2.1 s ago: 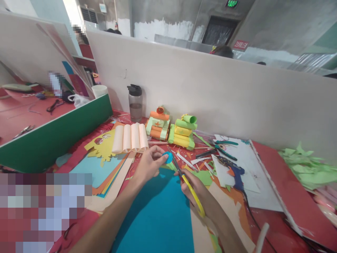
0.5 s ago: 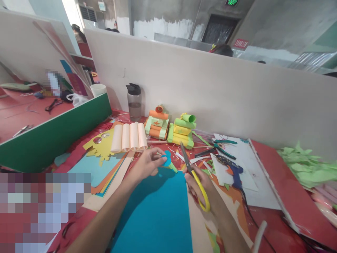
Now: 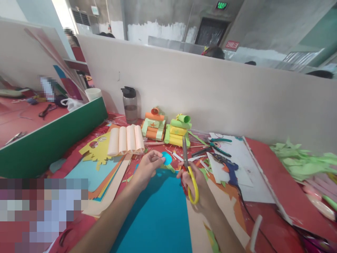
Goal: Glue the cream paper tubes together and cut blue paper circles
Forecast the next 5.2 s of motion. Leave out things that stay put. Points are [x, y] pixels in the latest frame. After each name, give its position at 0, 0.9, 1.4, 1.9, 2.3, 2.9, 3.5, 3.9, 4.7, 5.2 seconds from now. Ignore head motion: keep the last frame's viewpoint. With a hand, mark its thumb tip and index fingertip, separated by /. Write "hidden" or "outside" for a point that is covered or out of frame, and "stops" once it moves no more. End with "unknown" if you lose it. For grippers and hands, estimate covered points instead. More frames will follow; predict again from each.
yellow and red handled scissors: [187, 165] [178, 172] [176, 173] [177, 172] [177, 172] [179, 173] [183, 173] [192, 179] [200, 186] [200, 186]
small blue paper circle: [167, 159] [166, 156] [165, 156] [165, 156] [165, 156] [165, 158] [164, 159] [163, 156] [158, 154] [142, 150]
left hand: [169, 158]/[162, 158] [169, 155]/[160, 158] [167, 154]/[160, 157] [168, 154]/[161, 157] [168, 155]/[161, 157] [170, 159]/[162, 158] [169, 161]/[162, 159] [164, 155]/[161, 158] [143, 148]/[147, 140] [124, 151]/[137, 142]
right hand: [181, 169]/[180, 166] [173, 175]/[173, 175] [173, 177]/[171, 176] [173, 175]/[172, 178] [173, 178]/[172, 176] [176, 178]/[175, 180] [180, 181]/[178, 176] [201, 187]/[193, 180] [157, 153]/[158, 153] [140, 150]/[145, 148]

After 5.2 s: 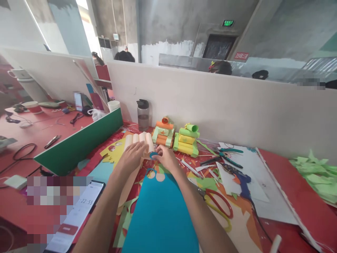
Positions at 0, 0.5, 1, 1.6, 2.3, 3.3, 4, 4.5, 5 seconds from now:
small blue paper circle: [153, 155] [156, 146] [155, 146] [156, 147] [173, 162] [175, 160] stops
light green pen: [174, 169] [174, 169] [174, 169] [174, 169] hidden [176, 159] [187, 167] [187, 171] [187, 172]
left hand: [138, 155]/[149, 147] [137, 148]/[152, 141] [139, 146]/[152, 138] [140, 146]/[152, 138] [134, 153]/[145, 146] [171, 197]/[174, 185] stops
right hand: [151, 155]/[156, 154] [155, 145]/[161, 146] [154, 144]/[161, 144] [155, 145]/[161, 144] [174, 173]/[168, 175] [181, 169]/[175, 161] [182, 169]/[183, 176] [179, 175]/[179, 178] [180, 177]/[180, 180]

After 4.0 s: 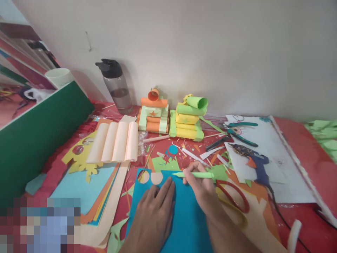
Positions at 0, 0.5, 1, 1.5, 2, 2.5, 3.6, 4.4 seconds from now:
light green pen: [195, 175] [193, 177] [194, 178] [194, 178] [193, 179] [193, 179] [192, 181] [186, 189]
left hand: [171, 202]/[176, 185] [168, 203]/[175, 185] [170, 202]/[175, 185] [171, 201]/[176, 184] [166, 198]/[172, 181] [161, 199]/[170, 188] [160, 198]/[168, 189] [160, 195]/[167, 188]
right hand: [184, 169]/[187, 175] [180, 175]/[181, 176] [182, 176]/[182, 179] [183, 178]/[185, 183] [181, 180]/[183, 185] [180, 182]/[181, 185] [179, 184]/[178, 186] [175, 189]/[170, 189]

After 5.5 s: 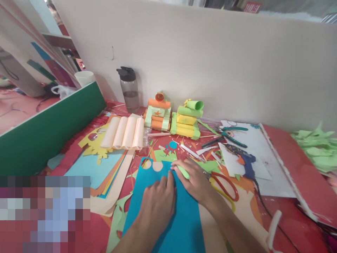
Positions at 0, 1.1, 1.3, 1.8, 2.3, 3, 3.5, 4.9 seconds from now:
light green pen: [183, 171] [178, 163] [177, 162] [178, 162] [178, 159] [180, 159] [182, 157] [187, 158]
left hand: [171, 188]/[172, 173] [165, 193]/[172, 174] [165, 193]/[171, 173] [165, 191]/[171, 173] [166, 189]/[172, 176] [165, 190]/[172, 175] [166, 190]/[172, 176] [166, 181]/[169, 180]
right hand: [175, 168]/[169, 164] [169, 166]/[168, 169] [169, 165]/[168, 167] [170, 164]/[168, 166] [170, 162]/[169, 164] [171, 160]/[172, 162] [172, 159]/[173, 162] [178, 154]/[174, 153]

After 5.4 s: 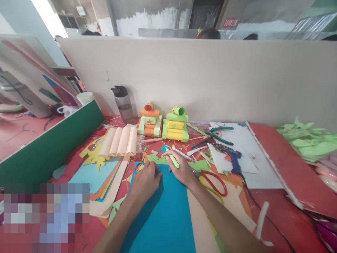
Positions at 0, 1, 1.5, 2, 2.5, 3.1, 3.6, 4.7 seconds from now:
light green pen: [174, 161] [185, 145] [181, 148] [179, 149] [172, 152] [169, 152] [168, 153] [153, 151]
left hand: [159, 172]/[157, 170] [157, 153]/[158, 154] [163, 153]/[164, 154] [165, 154]/[165, 155] [169, 154]/[171, 157] [163, 153]/[163, 155] [168, 155]/[169, 155] [165, 171]/[167, 165]
right hand: [167, 156]/[162, 155] [180, 146]/[180, 149] [180, 146]/[180, 149] [179, 148]/[177, 149] [171, 152]/[169, 152] [174, 152]/[169, 149] [174, 151]/[168, 150] [202, 185]/[192, 166]

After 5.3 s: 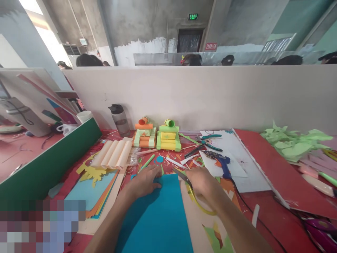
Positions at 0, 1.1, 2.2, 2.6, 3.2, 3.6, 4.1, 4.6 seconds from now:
yellow and red handled scissors: [187, 181] hidden hidden [155, 162] stops
large blue paper sheet: [155, 214] [164, 132] [141, 128] [135, 140] [138, 140] stops
left hand: [159, 185]/[160, 179] [146, 153]/[144, 152] [149, 153]/[150, 158] [145, 152]/[146, 154] [147, 154]/[147, 156] [147, 154]/[146, 156] [148, 153]/[147, 157] [147, 156]/[147, 161]

